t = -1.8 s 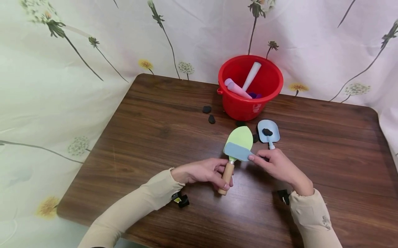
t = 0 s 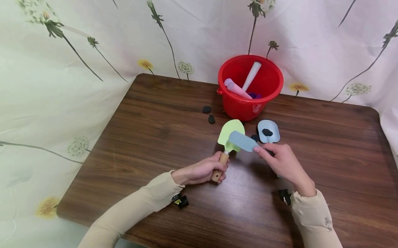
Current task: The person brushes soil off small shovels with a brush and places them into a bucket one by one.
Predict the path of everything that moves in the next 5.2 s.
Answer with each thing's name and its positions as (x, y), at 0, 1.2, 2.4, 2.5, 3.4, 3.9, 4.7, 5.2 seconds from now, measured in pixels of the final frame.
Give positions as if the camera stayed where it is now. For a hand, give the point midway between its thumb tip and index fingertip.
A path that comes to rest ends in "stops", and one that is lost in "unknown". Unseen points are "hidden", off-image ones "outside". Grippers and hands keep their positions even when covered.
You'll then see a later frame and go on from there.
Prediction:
green shovel with wooden handle: (228, 149) (236, 156) (230, 155) (231, 154) (237, 158) (235, 160) (231, 157) (236, 167)
blue-grey brush: (251, 146) (251, 140) (254, 144) (248, 152) (243, 151) (249, 144) (247, 158) (261, 136)
left hand: (220, 165) (227, 178) (224, 176) (224, 176) (227, 181) (223, 182) (222, 180) (222, 188)
right hand: (248, 154) (248, 149) (252, 152) (247, 159) (243, 157) (248, 152) (246, 164) (260, 145)

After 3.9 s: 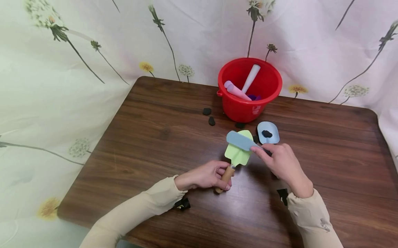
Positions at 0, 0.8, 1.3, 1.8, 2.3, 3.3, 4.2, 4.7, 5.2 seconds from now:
blue-grey brush: (249, 145) (246, 159) (261, 137) (244, 158) (251, 143) (244, 156) (257, 141) (251, 156) (270, 140)
left hand: (223, 183) (222, 181) (222, 189) (225, 184) (222, 185) (223, 185) (220, 182) (222, 185) (215, 186)
right hand: (247, 153) (246, 165) (259, 146) (247, 165) (253, 153) (243, 163) (256, 150) (250, 162) (267, 149)

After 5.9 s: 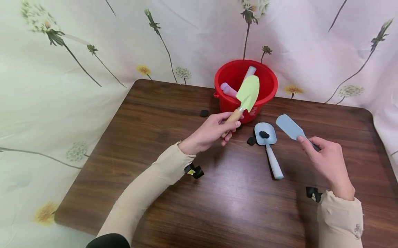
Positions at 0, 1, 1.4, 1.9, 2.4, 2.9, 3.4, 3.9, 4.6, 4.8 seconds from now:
green shovel with wooden handle: (243, 106) (250, 98) stops
blue-grey brush: (297, 133) (298, 131) (301, 132) (301, 134) (300, 136) (299, 137) (298, 137) (297, 137) (271, 141) (256, 145)
light blue shovel with white handle: (268, 147) (268, 147) (268, 147) (268, 147) (269, 148) (270, 148) (269, 151) (267, 151) (231, 157) (227, 158)
black stone: (264, 134) (264, 134) (264, 134) (264, 134) (264, 134) (273, 135) (272, 138) (273, 137) (235, 142) (231, 141)
left hand: (233, 124) (233, 109) (243, 141) (260, 167) (265, 172) (258, 164) (261, 167) (257, 165) (227, 176) (226, 178)
right hand: (293, 144) (295, 143) (297, 143) (297, 146) (296, 147) (295, 148) (295, 149) (293, 150) (268, 151) (255, 155)

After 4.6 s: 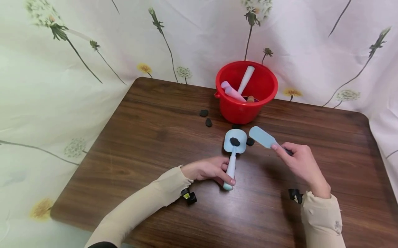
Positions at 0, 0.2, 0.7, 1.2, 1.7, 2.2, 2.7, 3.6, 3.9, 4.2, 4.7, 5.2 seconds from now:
blue-grey brush: (270, 142) (255, 145) (241, 155) (239, 154) (239, 145) (241, 147) (240, 147) (242, 149) (244, 143) (251, 135) (239, 147) (248, 138)
light blue shovel with white handle: (233, 156) (229, 157) (228, 162) (228, 163) (228, 163) (226, 162) (226, 160) (223, 151) (223, 151) (224, 154) (226, 156) (228, 159)
black stone: (235, 142) (231, 141) (230, 143) (229, 144) (231, 135) (224, 123) stops
left hand: (226, 176) (224, 178) (224, 183) (224, 186) (222, 187) (221, 185) (219, 185) (218, 174) (218, 175) (217, 178) (219, 180) (218, 184)
right hand: (267, 152) (254, 155) (240, 162) (239, 161) (239, 153) (239, 154) (240, 155) (242, 157) (245, 152) (251, 144) (239, 153) (249, 147)

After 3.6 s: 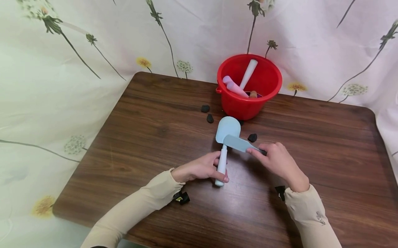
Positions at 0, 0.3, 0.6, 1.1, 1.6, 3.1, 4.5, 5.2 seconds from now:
blue-grey brush: (244, 146) (247, 141) (254, 132) (241, 144) (251, 135) (252, 136) (260, 130) (254, 140)
light blue shovel with white handle: (225, 148) (225, 148) (226, 152) (228, 153) (230, 157) (230, 155) stops
left hand: (219, 172) (219, 173) (219, 176) (221, 178) (220, 182) (220, 181) (221, 179) (223, 178)
right hand: (244, 155) (247, 150) (254, 142) (241, 151) (252, 144) (253, 145) (261, 142) (255, 151)

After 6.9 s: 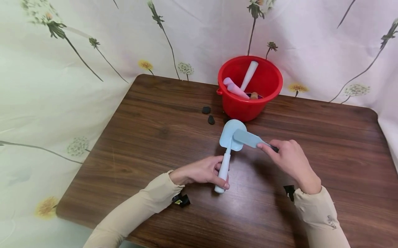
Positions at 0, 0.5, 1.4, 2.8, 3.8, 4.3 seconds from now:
blue-grey brush: (255, 141) (257, 137) (260, 132) (254, 151) (249, 149) (260, 139)
light blue shovel with white handle: (228, 153) (230, 153) (232, 155) (230, 153) (234, 156) (236, 161)
left hand: (220, 178) (223, 178) (224, 180) (223, 178) (226, 181) (223, 188)
right hand: (256, 152) (257, 148) (260, 144) (256, 158) (250, 157) (263, 150)

